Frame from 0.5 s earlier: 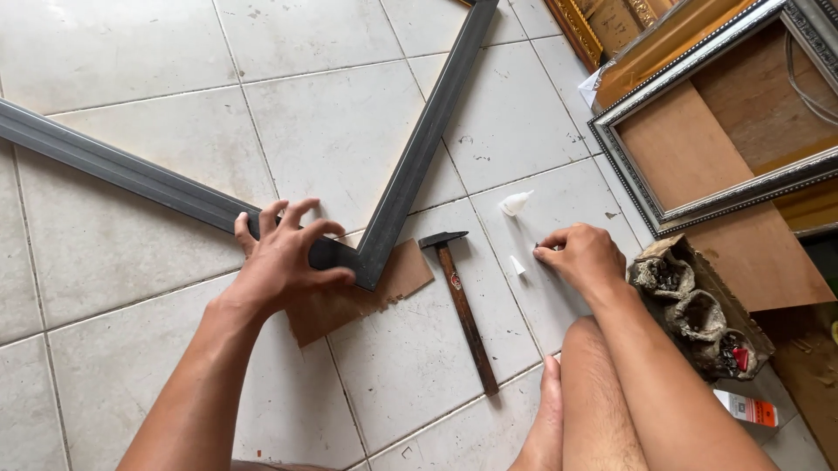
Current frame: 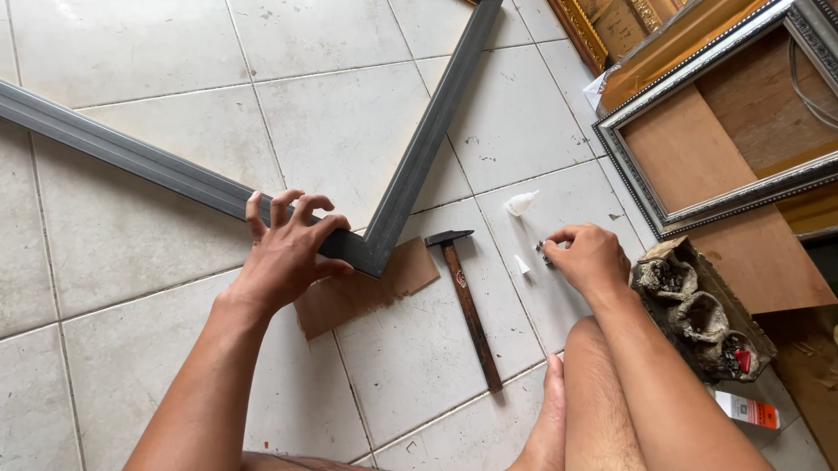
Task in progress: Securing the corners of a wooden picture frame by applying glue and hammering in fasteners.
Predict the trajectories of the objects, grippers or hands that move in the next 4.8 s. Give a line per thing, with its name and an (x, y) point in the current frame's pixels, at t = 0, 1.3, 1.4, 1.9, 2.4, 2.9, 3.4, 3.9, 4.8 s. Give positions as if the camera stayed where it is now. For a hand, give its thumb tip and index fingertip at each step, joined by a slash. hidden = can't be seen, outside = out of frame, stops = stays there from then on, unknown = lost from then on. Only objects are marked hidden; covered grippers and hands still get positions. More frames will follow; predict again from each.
small metal V-nail fastener: (541, 245) (354, 265) (354, 265) (352, 265) (363, 248) (369, 256) (369, 255) (349, 266) (356, 269)
small metal V-nail fastener: hidden hidden hidden hidden hidden hidden (380, 253) (456, 236) (473, 249)
left hand: (349, 275)/(346, 231) (342, 278)/(335, 230) (344, 277)/(335, 229) (352, 277)/(343, 233) (373, 250)/(367, 244) (380, 262)/(383, 252) (383, 263)/(385, 253) (358, 268)/(357, 265) (366, 267)/(360, 262)
right hand: (553, 251)/(549, 248) (371, 266)/(364, 259) (370, 264)/(363, 257) (368, 271)/(361, 256) (379, 249)/(377, 248) (384, 260)/(391, 249) (391, 251)/(388, 241) (464, 245)/(471, 231) (455, 287)/(473, 284)

